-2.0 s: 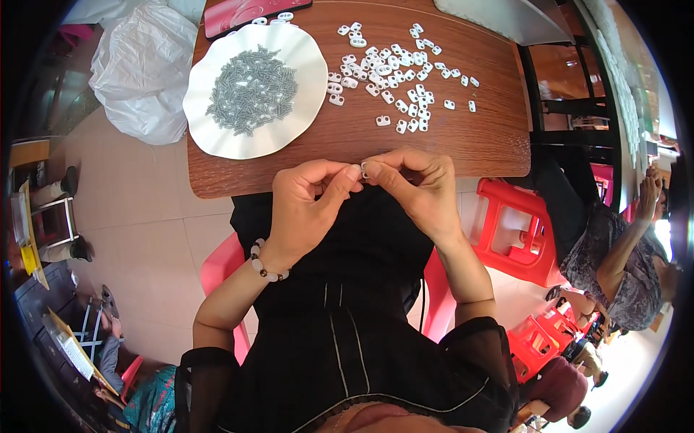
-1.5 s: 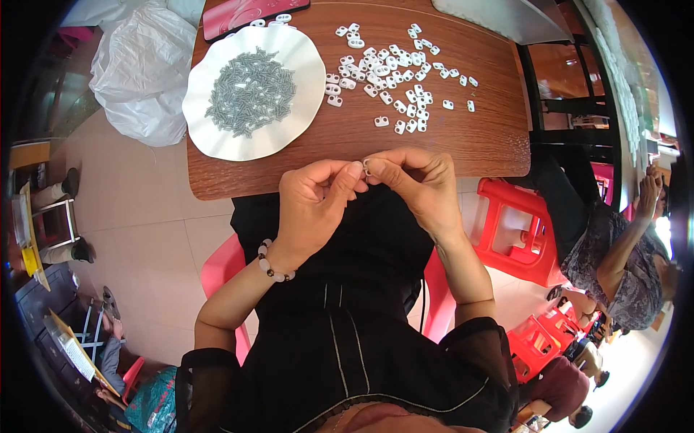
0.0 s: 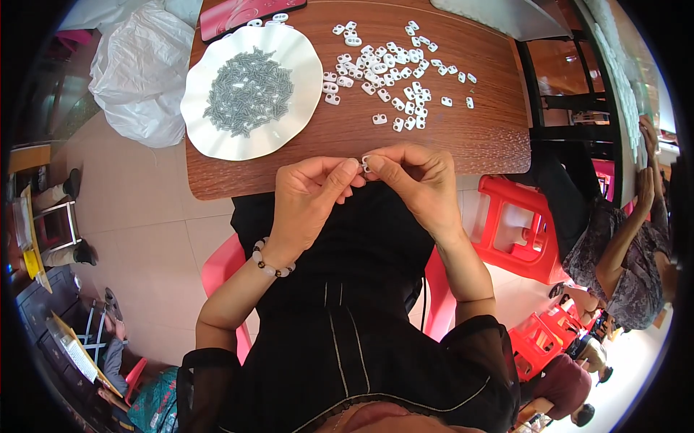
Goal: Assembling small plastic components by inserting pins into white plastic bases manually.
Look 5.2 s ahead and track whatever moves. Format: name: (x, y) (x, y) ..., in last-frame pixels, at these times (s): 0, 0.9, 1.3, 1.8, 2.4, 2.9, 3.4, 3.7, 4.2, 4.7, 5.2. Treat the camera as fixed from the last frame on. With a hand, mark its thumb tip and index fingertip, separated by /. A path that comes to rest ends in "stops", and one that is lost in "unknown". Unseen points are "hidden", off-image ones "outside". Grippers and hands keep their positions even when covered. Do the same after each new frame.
small white plastic two-hole insert: (365, 165) (362, 165) (390, 148) (403, 148) (407, 147) (410, 145) (415, 143) (408, 150) (406, 148) (403, 152) (399, 152)
small metal spring pin: (360, 166) (358, 166) (382, 149) (394, 150) (398, 148) (401, 147) (406, 143) (399, 149) (397, 147) (395, 149) (392, 150)
white oval plastic base: hidden hidden hidden hidden (409, 53) (401, 54) (392, 120) (383, 141) (384, 143) stops
left hand: (352, 164)/(362, 169) (354, 164)/(359, 168) (356, 144)/(356, 142) (373, 48)/(374, 41) (410, 60)/(408, 47) (401, 42)/(405, 50) (386, 118)/(394, 113) (371, 139)/(381, 136) (375, 141)/(384, 139) (370, 142)/(383, 139) (370, 144)/(378, 140)
right hand: (376, 161)/(368, 160) (371, 164)/(366, 162) (400, 148)/(391, 146) (414, 147)/(404, 148) unknown

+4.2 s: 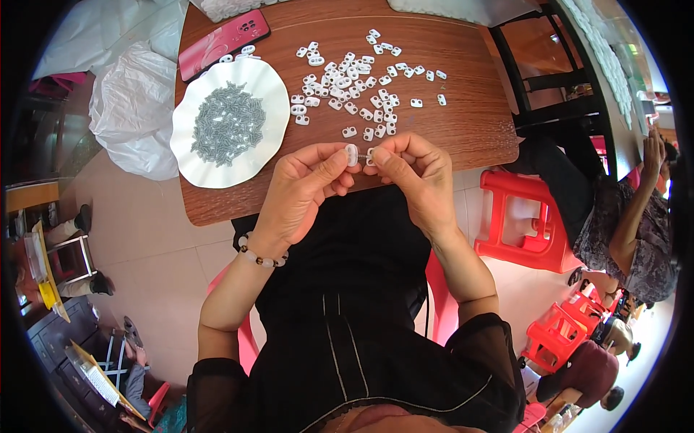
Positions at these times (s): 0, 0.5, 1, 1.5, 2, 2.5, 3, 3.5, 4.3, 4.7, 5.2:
small white plastic two-hole insert: (371, 157) (369, 160) (367, 161) (367, 162) (364, 163) (360, 173) (362, 193) stops
white oval plastic base: (351, 155) (348, 156) (348, 158) (348, 158) (349, 161) (349, 172) (353, 188) (356, 190) stops
left hand: (341, 154)/(353, 151) (337, 156)/(352, 151) (337, 158)/(348, 152) (338, 159)/(347, 153) (339, 162)/(348, 155) (339, 173)/(349, 164) (340, 183)/(353, 190) (342, 185)/(354, 196) (344, 190)/(358, 196) (348, 194)/(359, 199) (349, 195)/(359, 202)
right hand: (382, 154)/(377, 155) (377, 156)/(376, 159) (373, 159)/(375, 161) (374, 159)/(374, 162) (371, 162)/(373, 164) (362, 176)/(365, 169) (361, 199)/(341, 156) (360, 206)/(336, 176) (359, 210)/(339, 176) (361, 214)/(337, 175) (357, 210)/(338, 182)

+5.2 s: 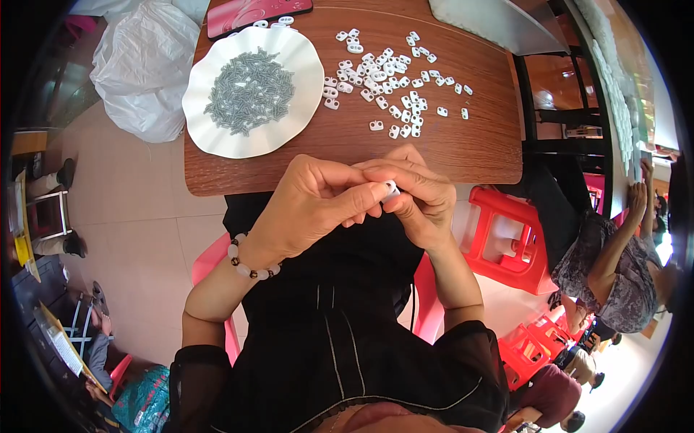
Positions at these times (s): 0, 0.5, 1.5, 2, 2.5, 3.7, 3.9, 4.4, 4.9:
white oval plastic base: (389, 189) (392, 186) (394, 183) (395, 183) (399, 188) (377, 159) (375, 161) (372, 159) (366, 160)
left hand: (382, 188)/(386, 197) (375, 180)/(392, 195) (383, 185)/(391, 196) (381, 186)/(391, 192) (384, 193)/(395, 201) (365, 164)/(378, 162) (365, 168)/(378, 162) (361, 163)/(374, 159) (354, 165)/(366, 169)
right hand: (388, 205)/(370, 173) (390, 207)/(374, 169) (398, 202)/(375, 161) (404, 196)/(376, 166) (403, 200)/(377, 172) (386, 167)/(364, 135) (391, 167)/(364, 134) (393, 161)/(360, 133) (372, 164)/(350, 153)

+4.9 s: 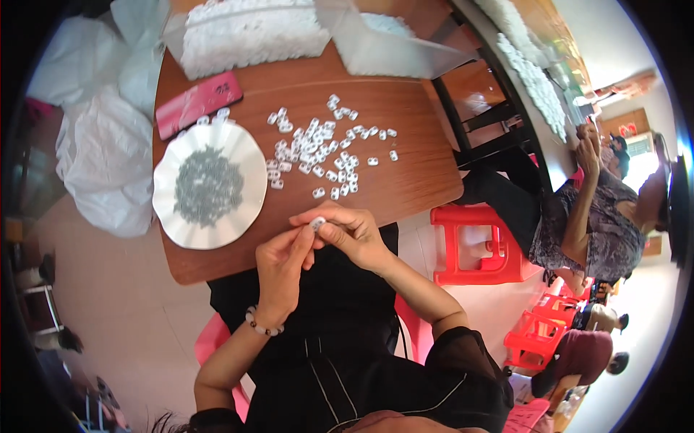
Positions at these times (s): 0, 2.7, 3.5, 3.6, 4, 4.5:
white oval plastic base: hidden (307, 185) (299, 223) (301, 224) (301, 223) hidden
left hand: (308, 231)/(320, 231) (296, 219)/(311, 215) (294, 219)/(302, 220) (295, 220)/(302, 221) (296, 220)/(305, 219) (297, 221)/(309, 222)
right hand: (322, 228)/(302, 222) (311, 193)/(306, 176) (306, 164)/(305, 157) (305, 164)/(305, 157) (305, 161)/(305, 157) (320, 217)/(317, 211)

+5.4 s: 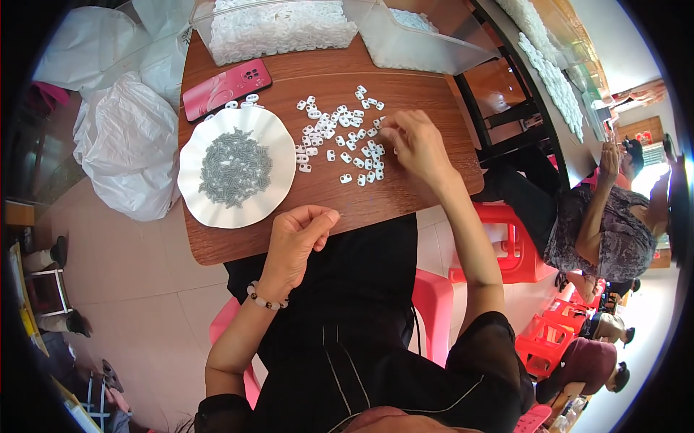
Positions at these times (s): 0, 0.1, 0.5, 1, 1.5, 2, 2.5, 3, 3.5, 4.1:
small white plastic two-hole insert: (385, 120) (385, 120) (379, 122) (365, 139) (348, 204) (347, 209) (344, 210) (344, 212) (344, 214) (346, 205)
right hand: (386, 135)/(386, 130) (390, 126)/(389, 119) (382, 126)/(382, 118) (370, 140)/(372, 137) (356, 206)/(353, 191) (356, 212)/(352, 191) (353, 214)/(350, 194) (353, 213)/(349, 196) (353, 215)/(347, 199) (354, 207)/(349, 187)

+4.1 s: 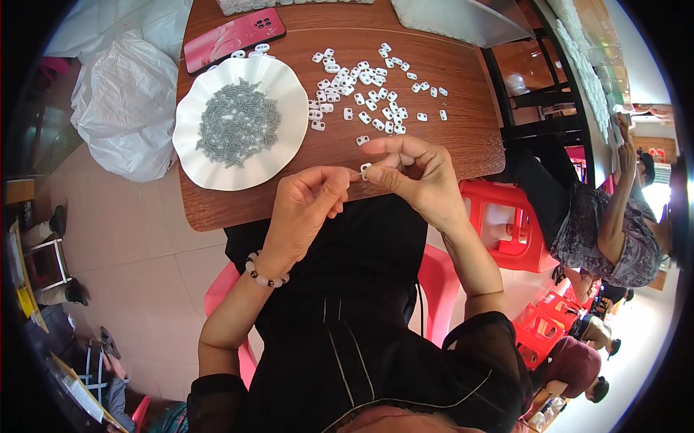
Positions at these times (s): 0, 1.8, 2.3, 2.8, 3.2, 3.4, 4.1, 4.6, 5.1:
white oval plastic base: hidden hidden (349, 174) (356, 184) (360, 191) (362, 193) (365, 196) stops
small white plastic two-hole insert: (365, 171) (365, 171) (361, 174) (366, 186) (369, 195) (370, 197) (371, 200) stops
right hand: (372, 174)/(367, 150) (373, 170)/(372, 167) (363, 178)/(362, 169) (366, 195)/(356, 162) (365, 208)/(346, 173) (367, 212)/(345, 182) (366, 212)/(350, 182) (363, 217)/(344, 181) (366, 213)/(346, 187)

